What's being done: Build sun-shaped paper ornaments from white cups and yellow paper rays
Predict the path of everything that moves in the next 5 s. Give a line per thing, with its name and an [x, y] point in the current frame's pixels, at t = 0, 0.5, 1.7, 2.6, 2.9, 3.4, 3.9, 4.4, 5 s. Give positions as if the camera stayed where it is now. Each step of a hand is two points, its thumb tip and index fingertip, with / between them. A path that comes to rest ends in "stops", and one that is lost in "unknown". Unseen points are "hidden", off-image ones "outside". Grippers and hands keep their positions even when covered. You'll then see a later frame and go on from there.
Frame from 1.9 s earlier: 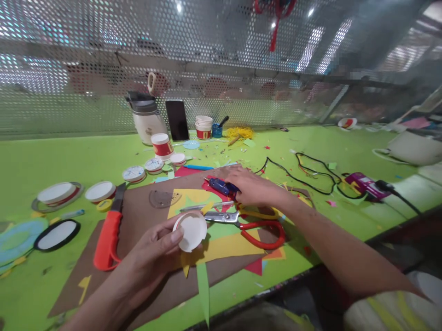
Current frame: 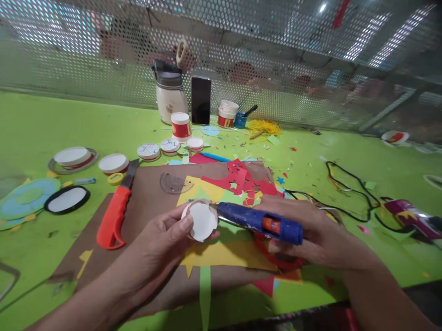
blue hot glue gun: [258, 222] [257, 220] [274, 206] [243, 204] [233, 209] stops
small yellow paper ray: hidden hidden hidden hidden hidden [224, 208] [215, 209] [213, 206] [217, 205]
left hand: [199, 215]/[213, 209] [199, 215]/[214, 208] [195, 209]/[211, 208] [188, 211]/[210, 208] [191, 219]/[214, 208] [193, 214]/[215, 210] [197, 217]/[218, 215] stops
right hand: [267, 245]/[248, 219] [263, 247]/[248, 221] [272, 228]/[261, 211] [255, 206]/[239, 195] [221, 203]/[221, 203] [223, 203]/[226, 207] [214, 211]/[217, 216] [212, 208]/[220, 217] [214, 209]/[220, 212]

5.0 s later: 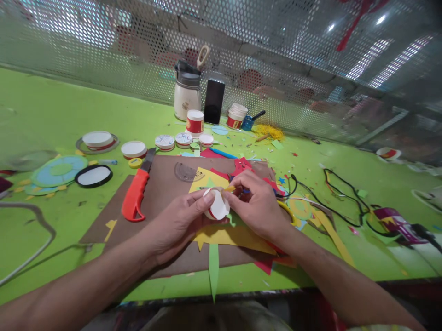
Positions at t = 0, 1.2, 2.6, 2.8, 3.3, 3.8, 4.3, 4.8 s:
left hand: [216, 194]/[232, 197] [213, 194]/[231, 198] [214, 193]/[232, 198] [213, 194]/[231, 199] [211, 192]/[228, 193] [213, 193]/[229, 193] [211, 192]/[227, 196] [206, 183]/[222, 191]
right hand: [225, 193]/[232, 195] [226, 199]/[223, 189] [227, 201]/[225, 197] [226, 199]/[227, 198] [226, 194]/[229, 199] [227, 194]/[228, 200] [232, 189]/[231, 194] [242, 185]/[244, 196]

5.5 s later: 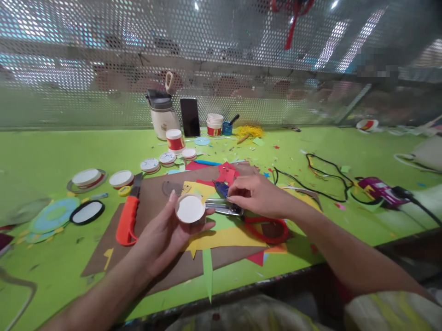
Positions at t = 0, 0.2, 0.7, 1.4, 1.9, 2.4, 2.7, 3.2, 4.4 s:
blue hot glue gun: [223, 190] [223, 190] [223, 190] [223, 190] [230, 194] [230, 195] [231, 196] [236, 192] [235, 187]
small yellow paper ray: [204, 200] [205, 200] [207, 203] stops
left hand: [179, 193]/[195, 197] [178, 192]/[198, 197] [181, 194]/[201, 196] [184, 201]/[197, 196] [180, 199]/[195, 194] stops
right hand: [231, 198]/[231, 202] [230, 198]/[231, 198] [206, 200]/[202, 205] [214, 185]/[215, 189] [248, 199]/[234, 194] [250, 200]/[237, 192] [249, 201]/[231, 194] [248, 198]/[236, 189] [242, 199]/[239, 194]

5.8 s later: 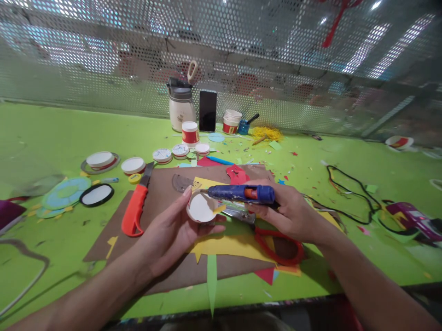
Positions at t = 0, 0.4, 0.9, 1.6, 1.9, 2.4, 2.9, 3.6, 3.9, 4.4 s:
blue hot glue gun: [241, 194] [242, 193] [243, 195] [243, 195] [244, 196] [248, 193] [242, 197] [251, 173] [238, 177] [236, 190]
left hand: [195, 192]/[214, 193] [195, 193]/[213, 195] [195, 194]/[210, 193] [196, 196]/[209, 193] [196, 195]/[209, 194] [196, 197]/[210, 196] [196, 197]/[210, 196] [194, 200]/[209, 196] [193, 201]/[209, 195] [194, 204]/[213, 198]
right hand: [251, 208]/[242, 194] [252, 208]/[243, 195] [253, 209]/[246, 198] [253, 208]/[247, 198] [253, 209]/[247, 199] [255, 208]/[251, 198] [253, 211]/[244, 199] [259, 185]/[252, 169] [247, 184]/[238, 173] [252, 192]/[238, 180]

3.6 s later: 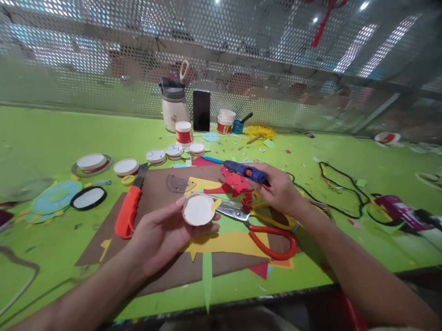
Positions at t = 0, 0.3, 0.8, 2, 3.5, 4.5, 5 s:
white cut-down paper cup base: [199, 210] [198, 210] [200, 212] [187, 198] outside [0, 202] [1, 205]
blue hot glue gun: [245, 172] [233, 176] [231, 189] [234, 193] stops
small yellow paper ray: [216, 205] [215, 206] [217, 205] [204, 191] [16, 176] [27, 183] [29, 184]
left hand: [188, 200]/[203, 196] [187, 201]/[203, 195] [188, 204]/[207, 198] [171, 190]/[189, 185] outside outside outside
right hand: [253, 183]/[245, 168] [241, 183]/[232, 173] [246, 191]/[232, 179] [247, 211]/[246, 215] [97, 264]/[117, 252] [108, 248]/[117, 251] [104, 254]/[114, 251]

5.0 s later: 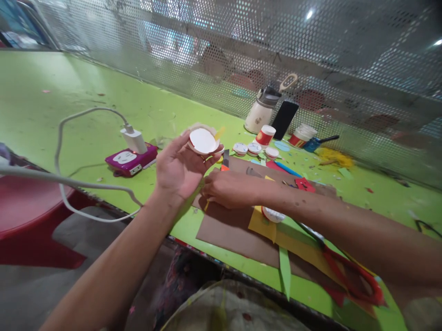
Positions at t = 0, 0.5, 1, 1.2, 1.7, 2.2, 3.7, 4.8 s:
white cut-down paper cup base: [204, 141] [204, 142] [218, 159] [221, 164] [221, 167] stops
small yellow paper ray: [220, 133] [221, 134] [232, 159] [233, 165] [232, 168] [232, 168] [229, 170] [228, 169]
small yellow paper ray: hidden [209, 201] [207, 209] [207, 208] [206, 204] [203, 209] hidden hidden
left hand: [189, 130]/[204, 130] [191, 131]/[206, 132] [214, 149]/[221, 149] [219, 153]/[224, 155] [221, 157]/[227, 159] [219, 157]/[224, 158] [221, 160]/[219, 163] [219, 159]/[220, 161]
right hand: [209, 199]/[211, 200] [217, 249]/[195, 235] [225, 211]/[219, 212] [219, 212]/[213, 212] [207, 211]/[204, 206] [209, 206]/[204, 209] [213, 209]/[210, 208] [207, 211]/[201, 215]

